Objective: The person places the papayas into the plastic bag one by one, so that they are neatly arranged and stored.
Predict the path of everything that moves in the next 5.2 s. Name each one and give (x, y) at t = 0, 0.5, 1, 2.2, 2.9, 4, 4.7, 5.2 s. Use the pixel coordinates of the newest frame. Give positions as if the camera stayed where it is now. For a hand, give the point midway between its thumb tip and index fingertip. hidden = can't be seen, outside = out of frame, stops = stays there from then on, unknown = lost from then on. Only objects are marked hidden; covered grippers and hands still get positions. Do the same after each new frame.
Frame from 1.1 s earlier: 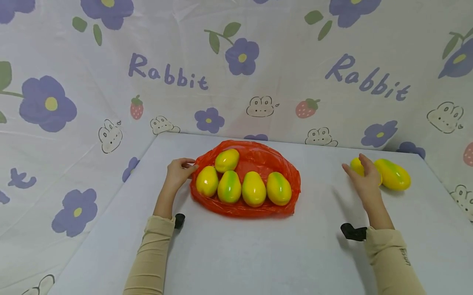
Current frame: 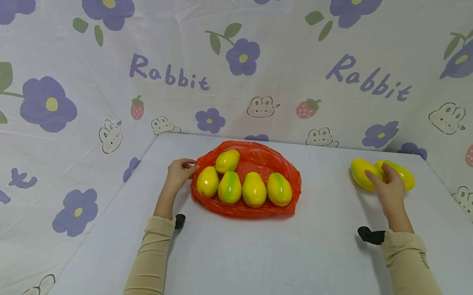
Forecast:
yellow papaya: (366, 175) (366, 174) (366, 173) (361, 170) (340, 162) (305, 150) (281, 147) (266, 150)
right hand: (367, 165) (364, 166) (364, 168) (360, 165) (341, 159) (309, 149) (287, 145) (273, 148)

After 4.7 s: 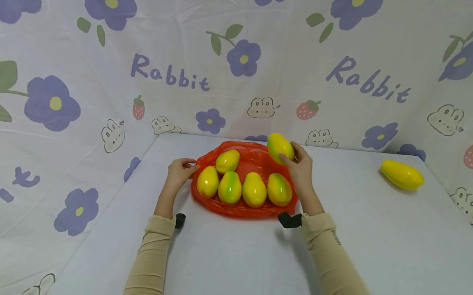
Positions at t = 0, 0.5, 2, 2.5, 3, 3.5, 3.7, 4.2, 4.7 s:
yellow papaya: (280, 148) (266, 152) (248, 162) stops
right hand: (286, 147) (272, 150) (253, 155) (253, 155) (260, 151) (276, 150) (282, 150) (301, 150) (326, 154)

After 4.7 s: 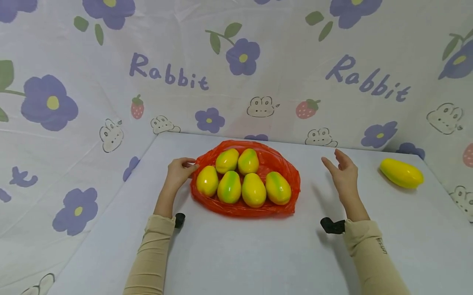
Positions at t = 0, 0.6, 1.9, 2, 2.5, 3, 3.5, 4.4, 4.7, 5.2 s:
yellow papaya: (401, 174) (401, 174) (401, 174) (403, 172) (397, 172) (399, 172) (400, 173) (387, 169) (370, 164) (339, 156)
right hand: (326, 153) (358, 158) (401, 167) (402, 168) (399, 168) (398, 172) (398, 171) (382, 167) (367, 162) (338, 155)

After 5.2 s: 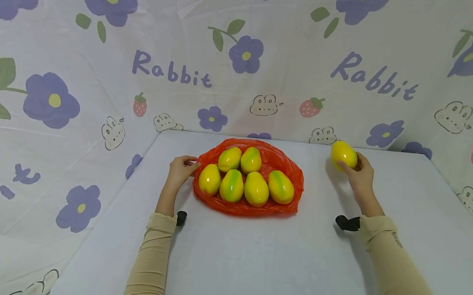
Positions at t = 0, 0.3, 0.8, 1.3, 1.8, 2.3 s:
yellow papaya: (344, 156) (330, 152) (310, 148) (296, 149) (282, 151) (275, 155)
right hand: (343, 154) (330, 151) (312, 148) (298, 149) (286, 151) (280, 154)

